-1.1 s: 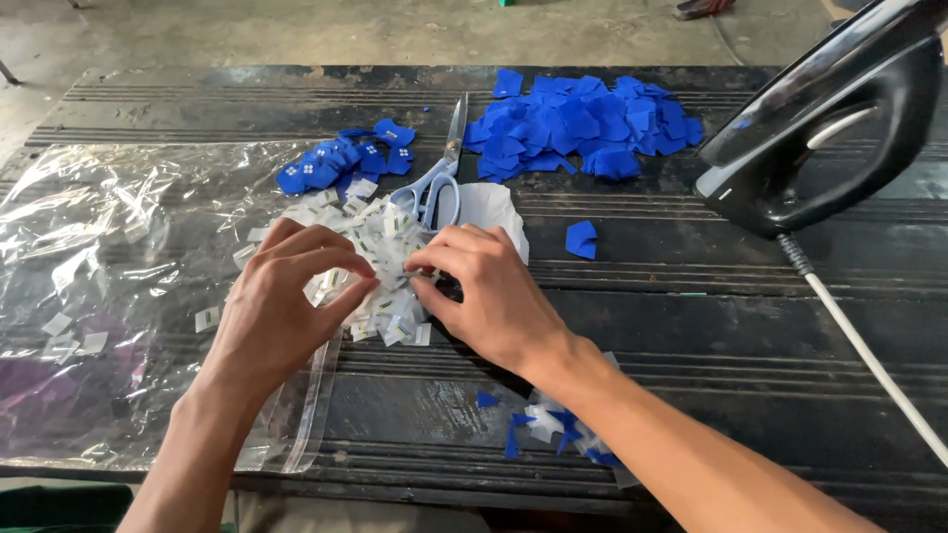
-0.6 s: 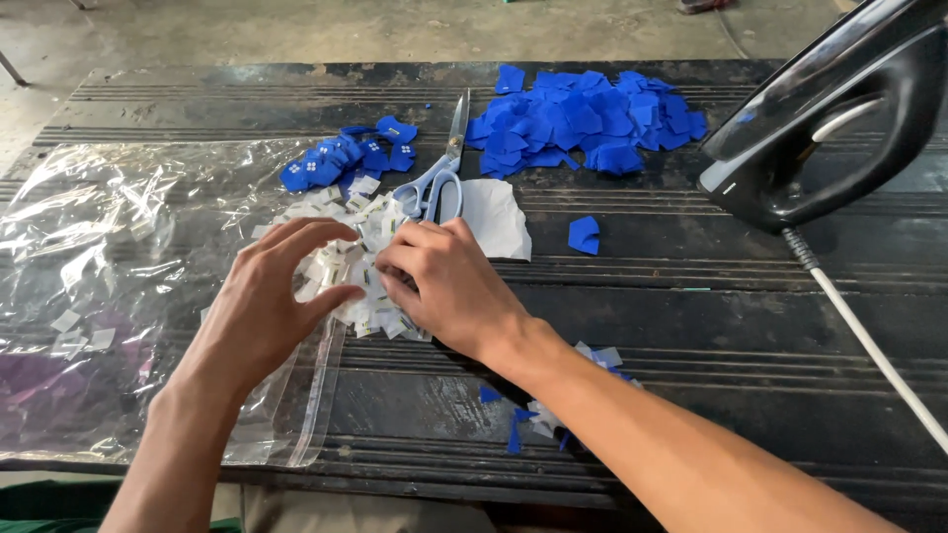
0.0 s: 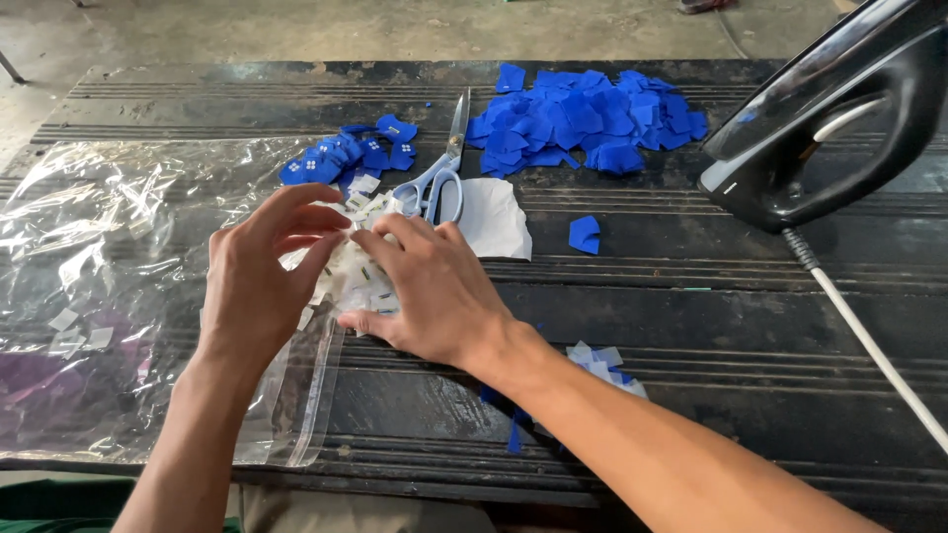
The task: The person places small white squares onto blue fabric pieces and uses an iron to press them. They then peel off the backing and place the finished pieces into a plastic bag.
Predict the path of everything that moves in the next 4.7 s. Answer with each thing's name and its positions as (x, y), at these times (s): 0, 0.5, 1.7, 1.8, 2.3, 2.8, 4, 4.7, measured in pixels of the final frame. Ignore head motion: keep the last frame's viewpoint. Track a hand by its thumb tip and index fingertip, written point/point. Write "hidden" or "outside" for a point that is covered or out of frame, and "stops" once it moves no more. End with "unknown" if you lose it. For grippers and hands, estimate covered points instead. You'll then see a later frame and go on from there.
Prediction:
pile of small white squares: (355, 269) (331, 266) (376, 268) stops
small white square: hidden hidden hidden hidden hidden (400, 240) (523, 247) (587, 220)
left hand: (342, 236)/(344, 201) (328, 312)/(351, 237) (329, 237)/(348, 203) (329, 240)/(342, 202) (342, 249)/(347, 203) (352, 262)/(351, 210) (391, 251)/(370, 170) (590, 209)/(572, 196)
right hand: (341, 322)/(355, 237) (355, 284)/(359, 277) (409, 238)/(397, 235) (411, 243)/(398, 241) (428, 226)/(418, 215) (426, 251)/(395, 245) (534, 248)/(514, 245) (582, 232)/(598, 209)

